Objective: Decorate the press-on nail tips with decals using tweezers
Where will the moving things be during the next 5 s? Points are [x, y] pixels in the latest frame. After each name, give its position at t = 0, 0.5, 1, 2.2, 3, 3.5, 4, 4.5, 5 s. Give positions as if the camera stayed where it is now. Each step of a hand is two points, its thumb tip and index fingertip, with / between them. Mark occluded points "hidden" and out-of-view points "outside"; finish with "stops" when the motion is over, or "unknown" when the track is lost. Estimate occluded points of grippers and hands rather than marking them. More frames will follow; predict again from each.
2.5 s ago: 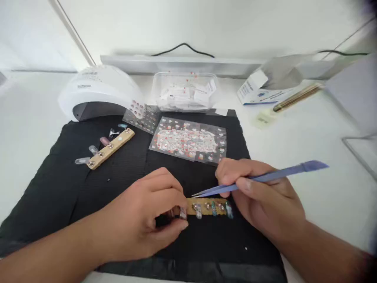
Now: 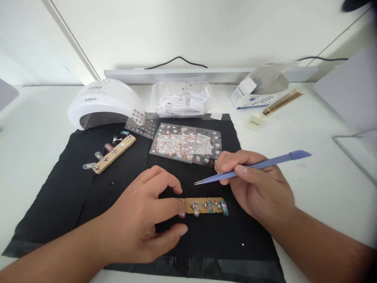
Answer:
purple tweezers: [254, 167] [266, 165] [266, 152] [338, 163] hidden hidden [317, 242] hidden hidden
cartoon cat decal sheet: [187, 145] [187, 145] [189, 146] [221, 176] [205, 212] [189, 197] [190, 191] [204, 175] [200, 175]
left hand: [179, 221]/[187, 215] [168, 198]/[169, 192] [160, 160]/[159, 140] [166, 171]/[169, 162] [183, 207]/[182, 178] [178, 206]/[175, 178] [178, 204]/[180, 191] [180, 206]/[182, 193] [177, 203]/[175, 182]
right hand: [233, 165]/[227, 170] [245, 157]/[236, 163] [236, 140]/[233, 146] [299, 149]/[290, 159] [315, 204]/[292, 207] [281, 209]/[262, 213] [264, 218]/[250, 220] [257, 229]/[245, 224] [261, 222]/[250, 215]

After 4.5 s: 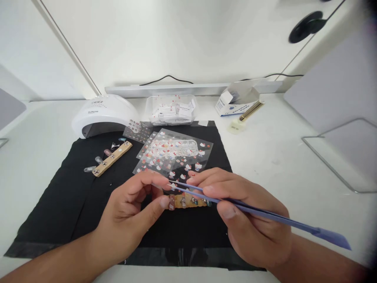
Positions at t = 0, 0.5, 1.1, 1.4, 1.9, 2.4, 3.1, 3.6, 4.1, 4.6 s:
purple tweezers: [253, 211] [255, 207] [248, 207] [247, 209] [242, 203] [250, 212] [228, 209] [218, 206] [220, 206] [217, 204]
left hand: [168, 196]/[169, 185] [165, 194]/[162, 176] [169, 196]/[168, 179] [170, 193]/[169, 173] [170, 191]/[172, 174] [167, 194]/[173, 181] [161, 195]/[171, 186] [161, 194]/[172, 187] [160, 195]/[172, 190] [164, 197]/[171, 185]
right hand: [219, 203]/[203, 193] [223, 198]/[208, 188] [224, 202]/[206, 197] [219, 201]/[201, 196] [217, 194]/[200, 194] [221, 205]/[201, 201] [214, 209]/[195, 200] [218, 216]/[197, 205] [217, 214]/[197, 203] [213, 207]/[195, 197]

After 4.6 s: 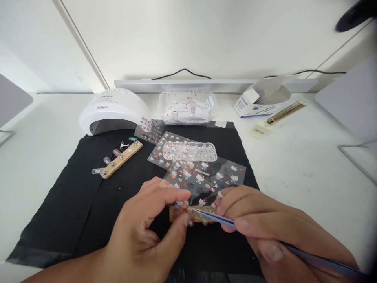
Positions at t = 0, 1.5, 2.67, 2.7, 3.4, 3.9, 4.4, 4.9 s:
purple tweezers: [274, 243] [286, 216] [199, 163] [199, 163] [201, 166] stops
cartoon cat decal sheet: [203, 182] [173, 157] stops
left hand: [184, 213]/[195, 201] [148, 202]/[160, 196] [174, 227]/[175, 217] [173, 227]/[175, 217] [175, 222]/[177, 216] stops
right hand: [259, 241]/[240, 230] [256, 207]/[251, 209] [189, 171]/[188, 175] [188, 172]/[189, 176] [188, 174]/[189, 177] [188, 178]/[188, 181] [188, 179]/[189, 182] [189, 181]/[189, 181]

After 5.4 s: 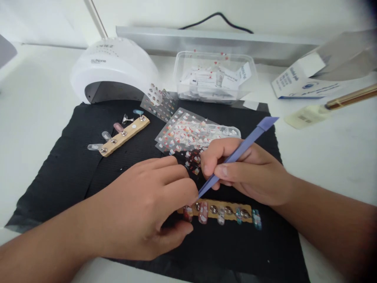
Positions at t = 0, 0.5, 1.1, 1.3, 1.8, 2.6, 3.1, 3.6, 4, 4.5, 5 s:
purple tweezers: [237, 156] [232, 156] [233, 147] [233, 146] [234, 143] [240, 144] [240, 144] stops
left hand: [185, 216]/[183, 212] [191, 215]/[187, 222] [190, 216]/[188, 221] [188, 215]/[184, 224] [186, 213]/[182, 225] [178, 207]/[190, 221] [180, 208]/[184, 219] [187, 213]/[189, 217] [186, 216]/[187, 223] [184, 214]/[186, 223] [188, 228]/[190, 218]
right hand: [208, 171]/[207, 173] [207, 168]/[207, 172] [216, 150]/[222, 154] [215, 148]/[221, 153] [219, 144]/[223, 147] [230, 145]/[230, 151] [226, 145]/[229, 152] [229, 146]/[231, 151] [229, 141]/[231, 147] [231, 138]/[231, 145] [230, 139]/[232, 144]

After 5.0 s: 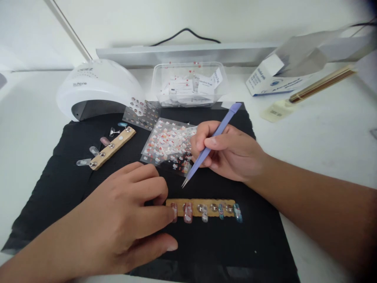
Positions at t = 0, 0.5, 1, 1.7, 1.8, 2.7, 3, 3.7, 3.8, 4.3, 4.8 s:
purple tweezers: [212, 143] [211, 142] [215, 142] hidden [297, 222] [242, 187] [245, 190] stops
cream nail polish bottle: [277, 112] [277, 112] [277, 112] [277, 112] [277, 112] [277, 112] [277, 112] [279, 111] [279, 111] [282, 109] [155, 170]
gold polish brush cap: [322, 85] [322, 85] [322, 85] [322, 85] [322, 85] [322, 85] [322, 85] [316, 85] [315, 85] [336, 76] [172, 127]
left hand: [174, 229]/[177, 220] [174, 235]/[164, 228] [169, 230]/[168, 222] [151, 218]/[157, 190] [152, 215]/[162, 185] [152, 181]/[160, 154] [151, 179]/[159, 154] [152, 180]/[157, 158] [152, 180]/[157, 157] [152, 173]/[157, 163] [159, 210]/[169, 162]
right hand: [201, 143]/[204, 147] [204, 138]/[206, 145] [212, 134]/[211, 143] unknown

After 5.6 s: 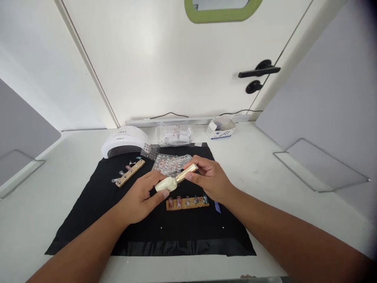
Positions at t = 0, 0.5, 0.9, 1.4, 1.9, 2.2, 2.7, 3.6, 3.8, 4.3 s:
cream nail polish bottle: [166, 186] [164, 188] [161, 185] [157, 184] [157, 184] stops
gold polish brush cap: [186, 173] [198, 168] [223, 171] [219, 181] [219, 175] [218, 183] [220, 183] [217, 179] [221, 175] [218, 179]
left hand: [168, 189]/[170, 189] [165, 190]/[169, 188] [162, 185]/[166, 184] [161, 182]/[163, 182] [162, 183]/[164, 183] stops
right hand: [184, 174]/[184, 172] [195, 165]/[196, 167] [222, 166]/[219, 170] [218, 176]/[218, 181] [217, 172]/[218, 178] [215, 178]/[217, 184] [219, 176]/[218, 182] [215, 173]/[217, 179] [219, 171]/[218, 176] [215, 172]/[216, 177]

